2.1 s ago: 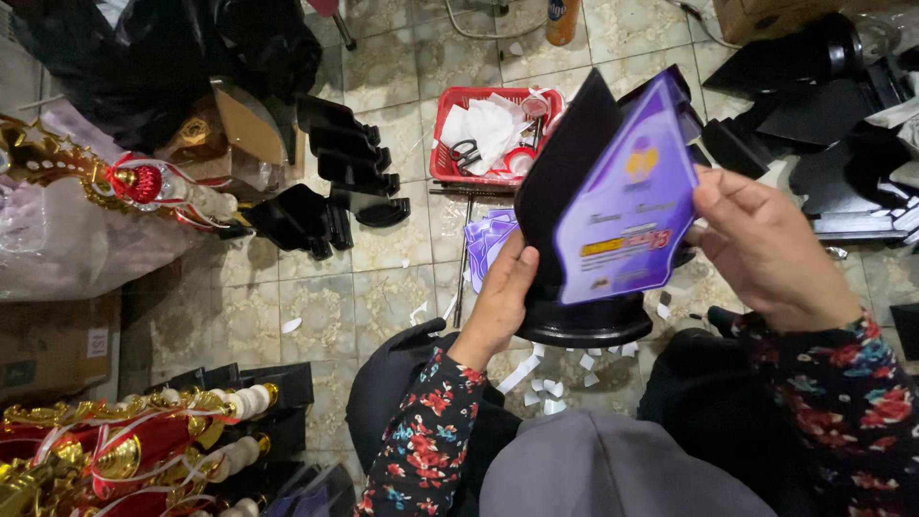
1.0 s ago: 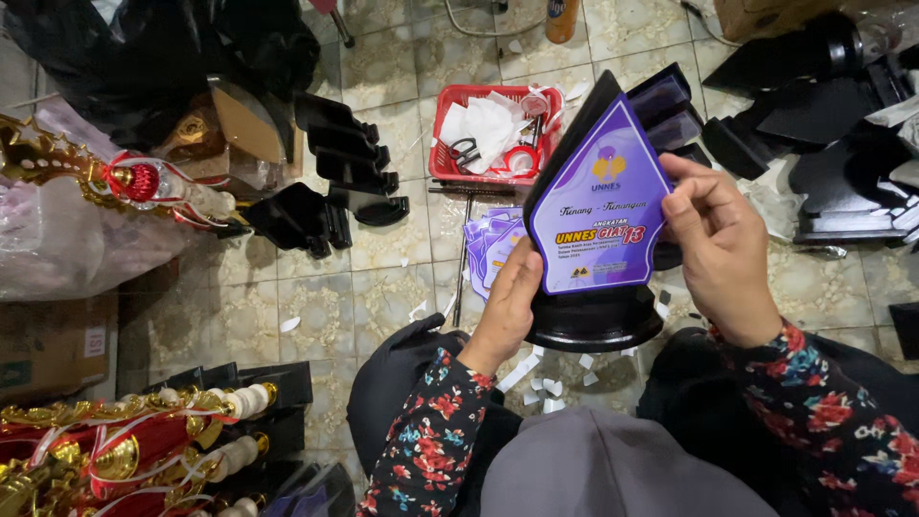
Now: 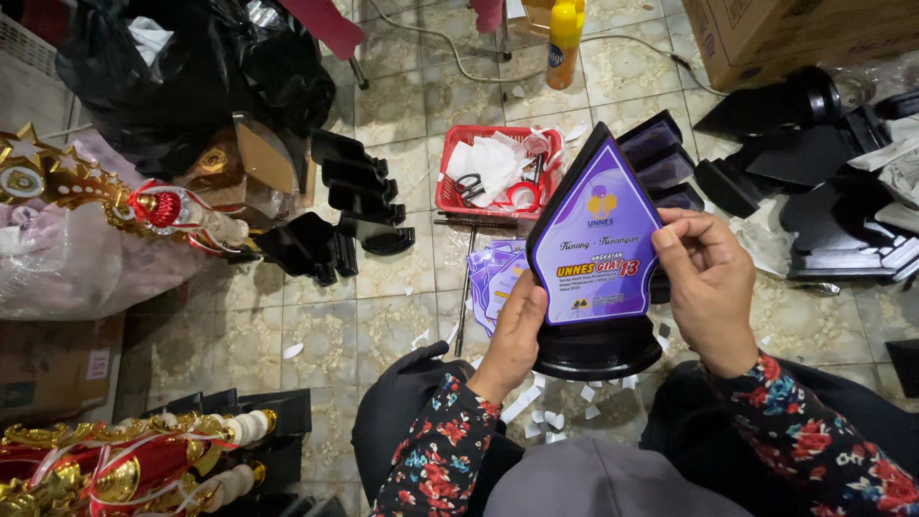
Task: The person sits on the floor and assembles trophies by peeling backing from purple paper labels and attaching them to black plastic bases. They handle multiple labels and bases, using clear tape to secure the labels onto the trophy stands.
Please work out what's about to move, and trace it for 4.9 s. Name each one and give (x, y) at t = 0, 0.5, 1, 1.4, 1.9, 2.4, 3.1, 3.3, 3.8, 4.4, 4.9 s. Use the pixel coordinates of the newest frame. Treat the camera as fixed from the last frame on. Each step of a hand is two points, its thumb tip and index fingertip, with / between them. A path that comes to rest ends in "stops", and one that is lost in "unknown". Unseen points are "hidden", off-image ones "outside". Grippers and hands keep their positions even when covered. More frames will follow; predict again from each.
purple paper label: (596, 243) (600, 242) (598, 247) (591, 245) (630, 289) (629, 289) (583, 236) (613, 272) (626, 347) hidden hidden
black plastic trophy base: (595, 266) (598, 265) (595, 268) (590, 266) (617, 306) (615, 310) (587, 263) (602, 294) (626, 361) (575, 253) (573, 272)
left hand: (541, 290)/(563, 265) (544, 294)/(566, 266) (563, 302)/(567, 267) (555, 301)/(559, 269) (570, 328)/(579, 303) (575, 326)/(578, 306) (568, 323)/(557, 257) (562, 333)/(571, 288) (547, 364)/(548, 317) (504, 349)/(500, 306) (509, 353)/(501, 310)
right hand: (664, 232)/(664, 237) (666, 232)/(672, 235) (661, 233)/(668, 237) (645, 233)/(669, 246) (629, 282)/(651, 242) (679, 226)/(679, 270) (612, 314)/(589, 266) (657, 338)/(630, 281) (638, 359)/(638, 348) (588, 258)/(582, 241) (569, 293)/(555, 277)

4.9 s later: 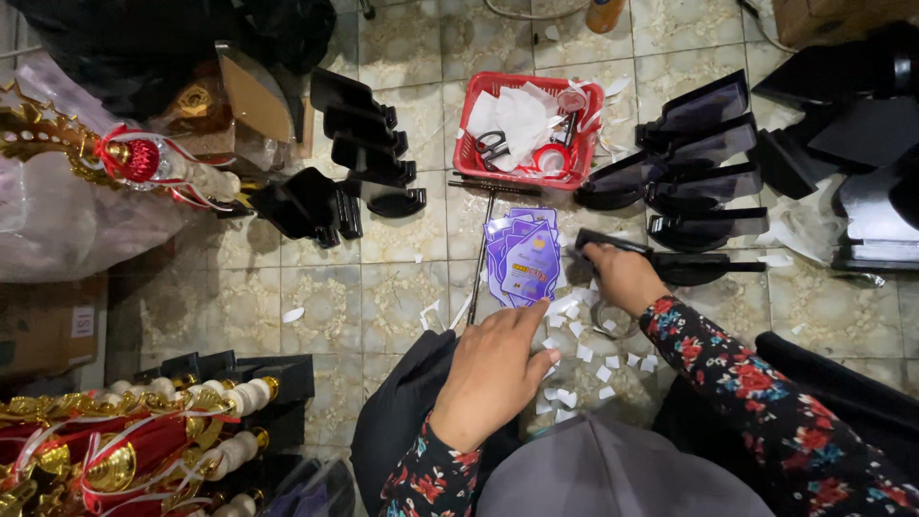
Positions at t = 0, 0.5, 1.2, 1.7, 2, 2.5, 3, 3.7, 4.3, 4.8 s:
black plastic trophy base: (606, 248) (598, 232) (609, 222) (617, 224) stops
purple paper label: (530, 266) (530, 266) (530, 266) (530, 266) (530, 266) (526, 260) (541, 264) (581, 301) (627, 316) (831, 255)
black plastic trophy base: (392, 201) (392, 201) (392, 201) (392, 201) (392, 201) (392, 201) (392, 201) (392, 201) (483, 252) (630, 287)
left hand: (555, 355)/(546, 303) (557, 358)/(547, 307) (554, 351)/(545, 303) (556, 355)/(548, 307) (536, 370)/(528, 320) (519, 383)/(507, 326) (505, 366)/(499, 318) (354, 213)/(343, 170) (466, 250)/(471, 236) (616, 273)/(624, 273)
right hand: (602, 272)/(587, 253) (609, 243)/(604, 221) (638, 219)/(628, 202) (574, 267)/(581, 251) (544, 286)/(562, 270) (536, 280)/(566, 271) (563, 276)/(562, 271) (586, 315)/(591, 319) (652, 318)/(647, 314) (837, 252)/(820, 242)

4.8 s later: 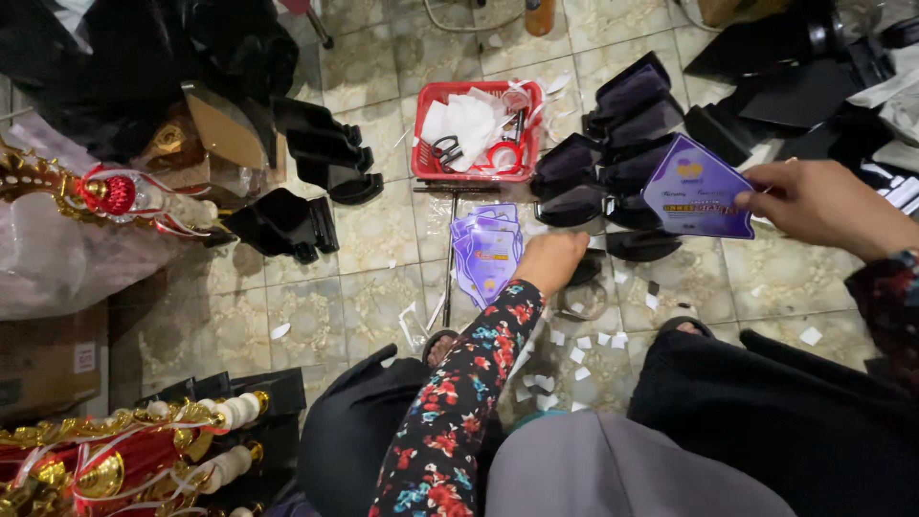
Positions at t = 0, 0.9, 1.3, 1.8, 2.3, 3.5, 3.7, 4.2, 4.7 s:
purple paper label: (696, 192) (734, 205) (585, 311) (477, 260) (456, 249) (461, 215) (457, 222) (481, 164) (552, 163)
left hand: (566, 251)/(573, 250) (578, 201)/(581, 187) (550, 226)/(559, 233) (525, 231)/(520, 225) (524, 236)/(513, 223) (549, 248)/(547, 231) (525, 237)/(524, 245) (447, 207)/(427, 198) (545, 229)/(544, 225)
right hand: (739, 198)/(728, 194) (700, 212)/(699, 195) (577, 291)/(577, 286) (547, 258)/(544, 249) (540, 267)/(539, 244) (565, 244)/(572, 245) (562, 237)/(581, 209) (558, 252)/(564, 244) (559, 242)/(573, 221)

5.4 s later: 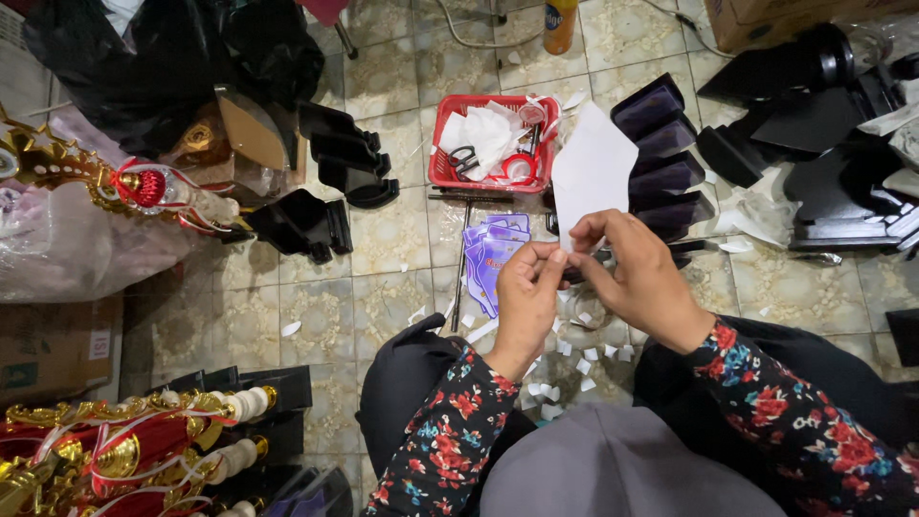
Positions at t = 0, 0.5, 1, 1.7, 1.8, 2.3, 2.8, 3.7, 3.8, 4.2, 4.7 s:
purple paper label: (592, 175) (592, 170) (585, 194) (541, 205) (513, 189) (589, 201) (584, 199) (591, 198) (588, 195) (589, 191) (613, 205)
left hand: (560, 252)/(568, 249) (563, 249)/(570, 245) (545, 246)/(556, 244) (496, 221)/(492, 215) (479, 214)/(473, 213) (566, 249)/(561, 242) (561, 249)/(566, 244) (565, 256)/(574, 252) (567, 254)/(576, 250) (562, 253)/(570, 242) (581, 264)/(574, 242)
right hand: (571, 258)/(579, 237) (580, 243)/(589, 243) (566, 249)/(573, 246) (541, 308)/(550, 302) (545, 317)/(554, 310) (574, 251)/(585, 240) (576, 249)/(584, 242) (587, 239)/(598, 244) (586, 241)/(598, 244) (577, 238)/(585, 236) (576, 257)/(588, 243)

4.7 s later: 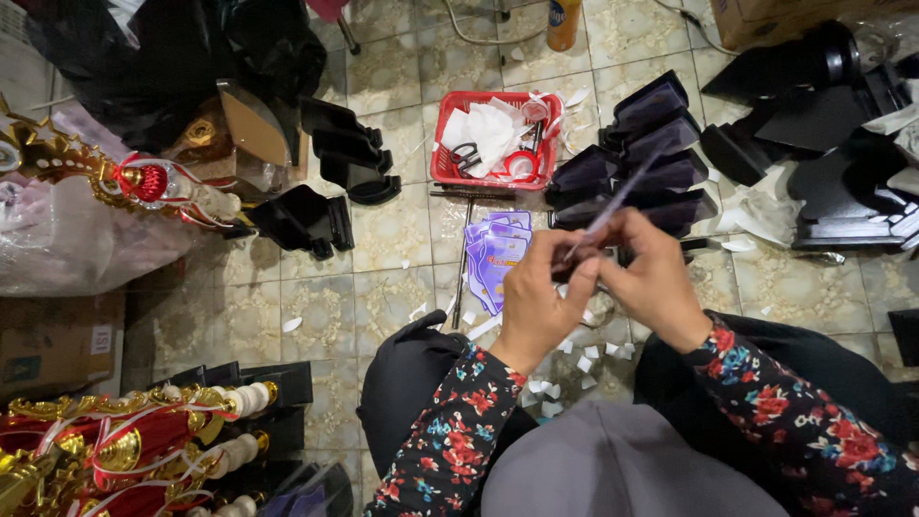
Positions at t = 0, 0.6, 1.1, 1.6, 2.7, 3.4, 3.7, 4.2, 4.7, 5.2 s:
purple paper label: (617, 201) (547, 192) (609, 239) (610, 243) (577, 209) (611, 176) (592, 173) (577, 174) (585, 166) (601, 172)
left hand: (585, 260)/(578, 238) (503, 215)/(492, 211) (583, 255)/(585, 230) (580, 257)/(586, 225) (549, 238)/(544, 208) (554, 230)/(553, 227) (556, 234)/(562, 231) (559, 238)/(566, 231) (552, 240)/(561, 232) (566, 243)/(575, 231)
right hand: (580, 254)/(591, 239) (578, 286)/(582, 277) (591, 243)/(604, 231) (587, 237)/(597, 228) (574, 269)/(581, 268) (578, 250)/(587, 236) (568, 245)/(589, 231) (571, 243)/(589, 232) (573, 240)/(583, 233) (583, 234)/(590, 239)

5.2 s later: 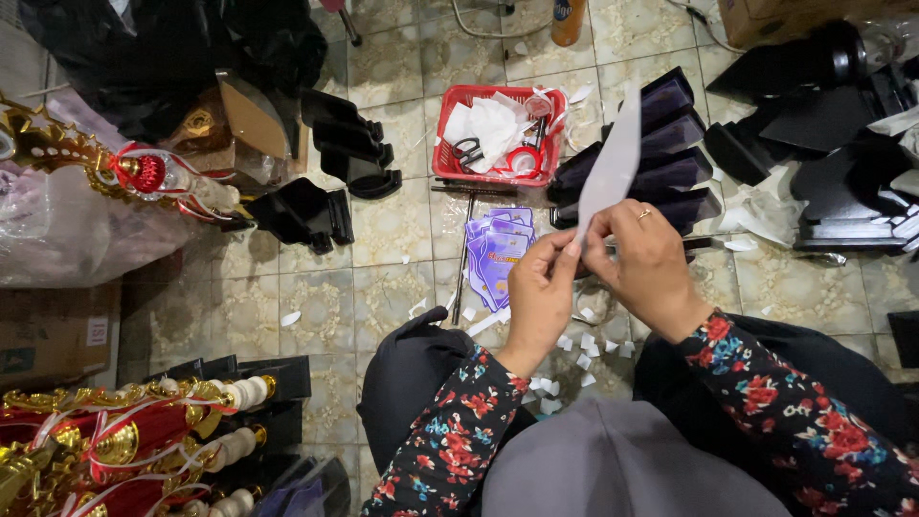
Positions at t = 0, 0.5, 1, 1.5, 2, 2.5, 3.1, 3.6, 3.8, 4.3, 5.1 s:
purple paper label: (610, 169) (546, 170) (521, 192) (573, 230) (696, 158) (691, 142) (613, 194) (623, 183) (613, 195) (607, 197) (604, 202)
black plastic trophy base: (585, 266) (585, 266) (585, 266) (585, 266) (585, 266) (658, 249) (719, 316) (715, 287) (695, 270) (632, 264) (590, 270)
left hand: (573, 241)/(582, 229) (521, 212)/(518, 201) (513, 229)/(513, 200) (568, 261)/(584, 240) (555, 269)/(566, 228) (582, 247)/(578, 234) (563, 157)/(567, 155) (544, 208)/(568, 200) (541, 211)/(563, 205) stops
right hand: (590, 232)/(597, 237) (572, 299)/(581, 298) (618, 254)/(623, 223) (631, 229)/(630, 220) (763, 159)/(781, 131) (735, 176)/(741, 174) (659, 205)/(654, 213) (691, 189)/(680, 193) (677, 199)/(675, 212) (667, 199)/(670, 204) (664, 200)/(666, 206)

